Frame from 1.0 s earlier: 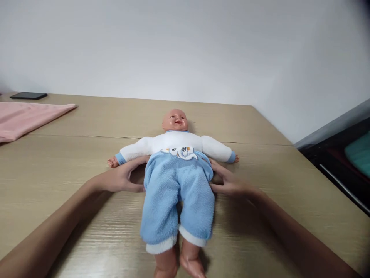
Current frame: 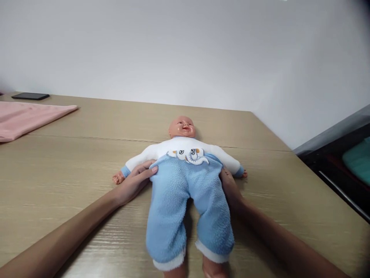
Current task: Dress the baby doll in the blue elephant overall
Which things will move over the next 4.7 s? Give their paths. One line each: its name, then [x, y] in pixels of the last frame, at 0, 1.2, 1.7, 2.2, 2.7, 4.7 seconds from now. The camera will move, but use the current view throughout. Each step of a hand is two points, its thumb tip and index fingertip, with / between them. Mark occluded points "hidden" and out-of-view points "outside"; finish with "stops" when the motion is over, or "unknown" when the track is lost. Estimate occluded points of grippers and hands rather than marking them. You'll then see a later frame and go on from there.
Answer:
baby doll: [186, 170] [183, 168] [183, 164] stops
blue elephant overall: [188, 197] [185, 193] [185, 187] [186, 189] [180, 188] [183, 190]
left hand: [158, 168]/[163, 170] [160, 163]/[161, 162] [161, 160]/[163, 158] [156, 152]/[158, 157] [150, 152]/[151, 156] unknown
right hand: [214, 163]/[206, 164] [204, 165]/[204, 164] [207, 160]/[202, 156] [211, 158]/[206, 157] [171, 133]/[167, 132] [160, 138]/[166, 143]

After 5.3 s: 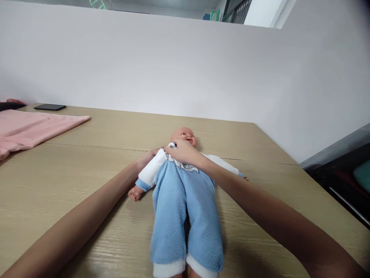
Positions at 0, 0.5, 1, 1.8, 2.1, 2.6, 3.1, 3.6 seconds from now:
right hand: [165, 148]/[171, 154] [174, 156]/[178, 159] [171, 154]/[176, 153] [195, 157]/[201, 165] [228, 179]/[226, 164] [242, 189]/[243, 177] [213, 171]/[222, 158] [223, 171]/[215, 168]

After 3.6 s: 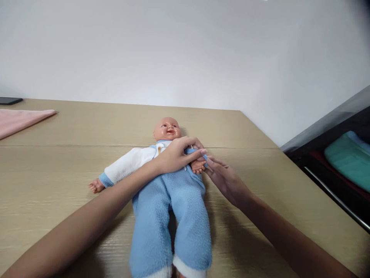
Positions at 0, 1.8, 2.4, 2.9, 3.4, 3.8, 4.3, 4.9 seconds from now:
blue elephant overall: [170, 201] [171, 201] [171, 202] [171, 201] [175, 200] [175, 203] [176, 206] [175, 206]
left hand: [206, 151]/[203, 154] [187, 144]/[185, 145] [185, 148]/[186, 145] [143, 172]/[142, 168] [142, 171]/[140, 178] [146, 174]/[145, 180] [142, 174]/[143, 175] [151, 221]/[165, 197]
right hand: [206, 161]/[198, 159] [185, 147]/[184, 148] [209, 163]/[209, 159] [211, 163]/[209, 152] [203, 161]/[199, 166] [196, 168]/[196, 170] [196, 167]/[195, 168] [212, 168]/[212, 153]

